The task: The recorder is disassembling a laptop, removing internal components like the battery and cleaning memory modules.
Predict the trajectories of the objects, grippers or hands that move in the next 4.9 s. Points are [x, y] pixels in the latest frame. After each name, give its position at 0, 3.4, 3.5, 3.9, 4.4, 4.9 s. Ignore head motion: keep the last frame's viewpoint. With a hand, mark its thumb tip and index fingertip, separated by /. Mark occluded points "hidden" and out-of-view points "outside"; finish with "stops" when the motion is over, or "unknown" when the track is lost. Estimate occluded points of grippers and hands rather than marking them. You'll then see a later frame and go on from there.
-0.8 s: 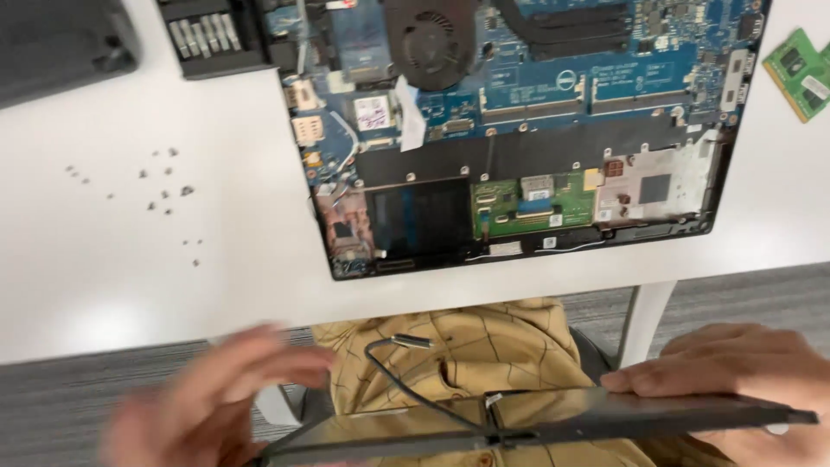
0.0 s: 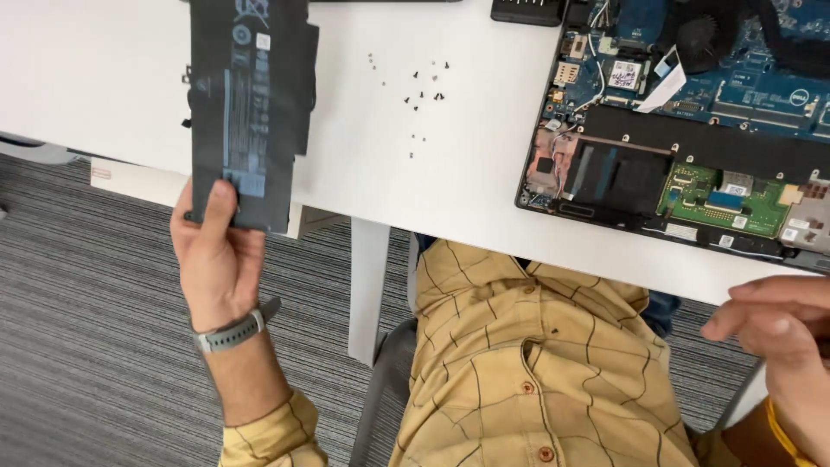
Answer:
green cleaning cloth: hidden hidden outside [718, 128] [748, 148] outside
left hand: [225, 185]/[232, 157] [611, 263]/[631, 240] [634, 259]/[649, 232] [632, 272]/[647, 241] [628, 269]/[645, 245] [621, 267]/[637, 246]

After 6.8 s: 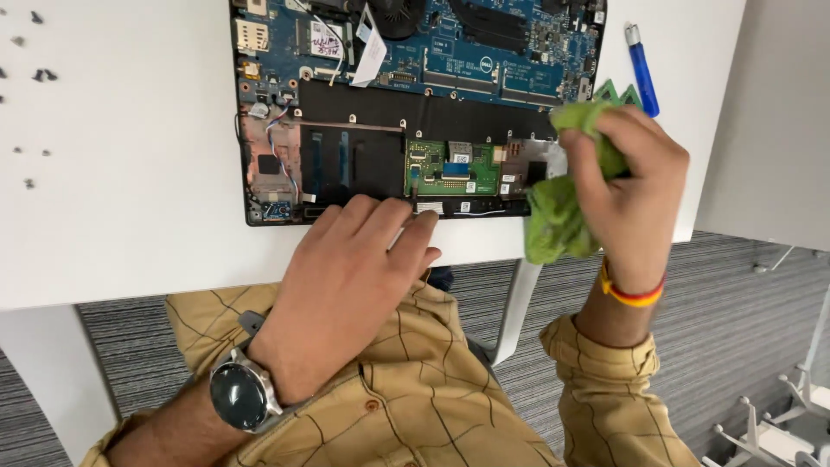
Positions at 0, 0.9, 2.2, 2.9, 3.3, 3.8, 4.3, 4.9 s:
green cleaning cloth: [571, 182] [537, 86] [536, 74] [557, 86] [527, 116] [536, 114] [525, 110] [552, 146]
left hand: [432, 263]/[425, 218] [400, 249]/[417, 213] [539, 275]/[526, 283] [436, 241]/[449, 217] [380, 243]/[361, 177] [369, 232]/[348, 175] [367, 229]/[346, 177] [366, 231]/[344, 182]
right hand: [579, 131]/[581, 126] [546, 95]/[540, 85] [540, 85]/[538, 81] [552, 95]/[556, 84] [519, 127]/[523, 119] [531, 123]/[531, 115] [527, 119]/[523, 104] [535, 112]/[543, 98]

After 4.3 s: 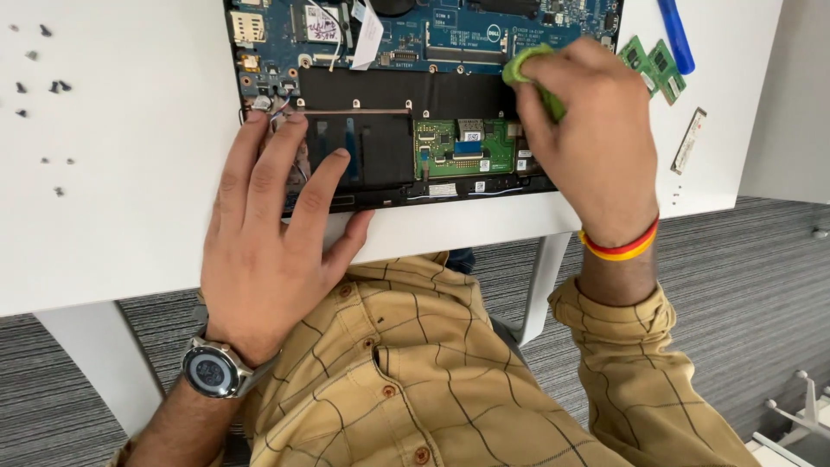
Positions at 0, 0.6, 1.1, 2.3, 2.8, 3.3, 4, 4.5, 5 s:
green cleaning cloth: [532, 75] [563, 114] [557, 114] [614, 112] [555, 110] [472, 98] [427, 103] [451, 97] [693, 72]
left hand: [364, 210]/[338, 155] [363, 213]/[337, 160] [364, 215]/[338, 161] [362, 215]/[332, 166] [358, 223]/[329, 166] [358, 223]/[326, 166] [355, 223]/[326, 168] [354, 222]/[324, 166] [357, 194]/[315, 134]
right hand: [534, 85]/[530, 68] [543, 77]/[551, 60] [540, 81]/[548, 64] [603, 96]/[602, 81] [552, 78]/[548, 62] [454, 72]/[457, 57] [402, 77]/[401, 62] [424, 62]/[438, 51] [753, 15]/[741, 1]

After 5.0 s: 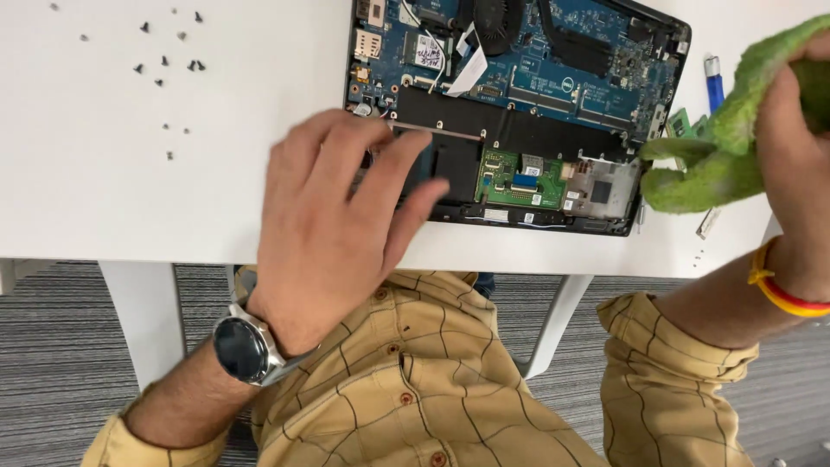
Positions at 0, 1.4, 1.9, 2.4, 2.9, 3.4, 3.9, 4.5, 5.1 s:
green cleaning cloth: [733, 136] hidden outside [651, 213] stops
blue screwdriver: [715, 91] [715, 91] [715, 91] [725, 98] [736, 106] outside [556, 36] [557, 41] [570, 30]
white ribbon cable: [468, 69] [470, 62] [513, 114] [461, 133] [458, 138] [455, 133] [453, 193] [461, 194] [463, 195]
left hand: [436, 190]/[416, 130] [456, 83]/[464, 38] [504, 171]/[505, 148] [486, 153]/[481, 97] [468, 180]/[450, 54] [464, 174]/[443, 47] [464, 168]/[440, 43] [461, 159]/[437, 47] [462, 157]/[440, 46]

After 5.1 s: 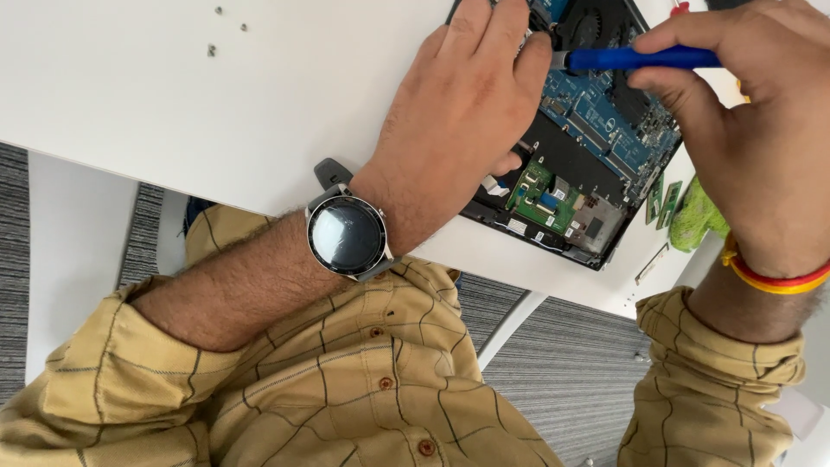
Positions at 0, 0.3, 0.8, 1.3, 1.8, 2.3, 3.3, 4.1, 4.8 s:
blue screwdriver: [635, 58] [649, 49] [643, 47] [621, 56] [629, 45] [630, 52] [652, 35] [586, 63] [618, 51]
left hand: [504, 149]/[535, 33] [505, 146]/[536, 34] [504, 144]/[531, 35] [505, 149]/[527, 43] [508, 148]/[532, 38] [508, 151]/[530, 39] [509, 143]/[529, 46] [507, 146]/[529, 50] [511, 145]/[538, 42]
right hand: [648, 80]/[664, 44] [655, 68]/[669, 36] [654, 66]/[657, 37] [642, 90]/[654, 54] [634, 57]/[641, 12] [621, 83]/[638, 44] [661, 74]/[661, 46] [601, 74]/[614, 49] [624, 68]/[654, 41]

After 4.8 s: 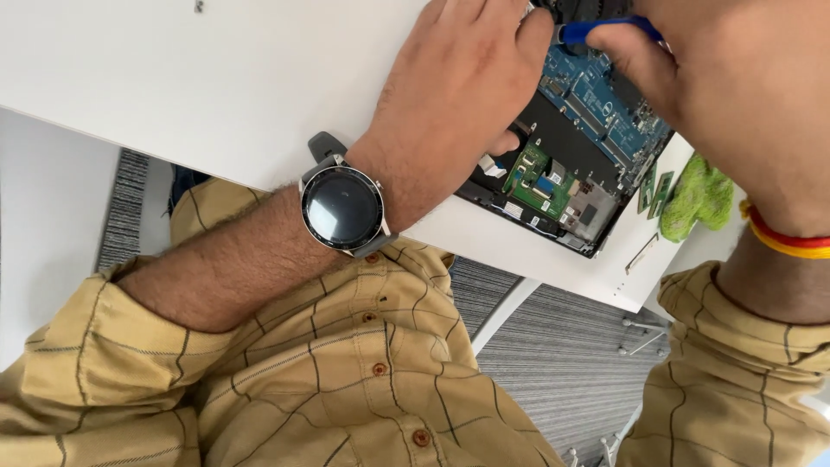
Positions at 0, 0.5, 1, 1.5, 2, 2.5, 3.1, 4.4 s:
blue screwdriver: [607, 27] [629, 20] [615, 33] [594, 19] [606, 23] [616, 42] [643, 39] [613, 48]
white ribbon cable: [492, 166] [488, 165] [486, 164] [486, 163] [487, 160] [500, 155] [544, 96] [544, 96]
left hand: [502, 128]/[528, 20] [496, 128]/[520, 25] [495, 127]/[518, 20] [498, 130]/[520, 17] [500, 132]/[525, 22] [504, 127]/[528, 20] [520, 47]/[527, 18] [523, 50]/[521, 9]
right hand: [613, 46]/[642, 18] [623, 43]/[640, 9] [591, 40]/[618, 5] [585, 41]/[599, 2] [584, 37]/[628, 8] [600, 57]/outside [633, 59]/[651, 32] [591, 61]/[618, 31]

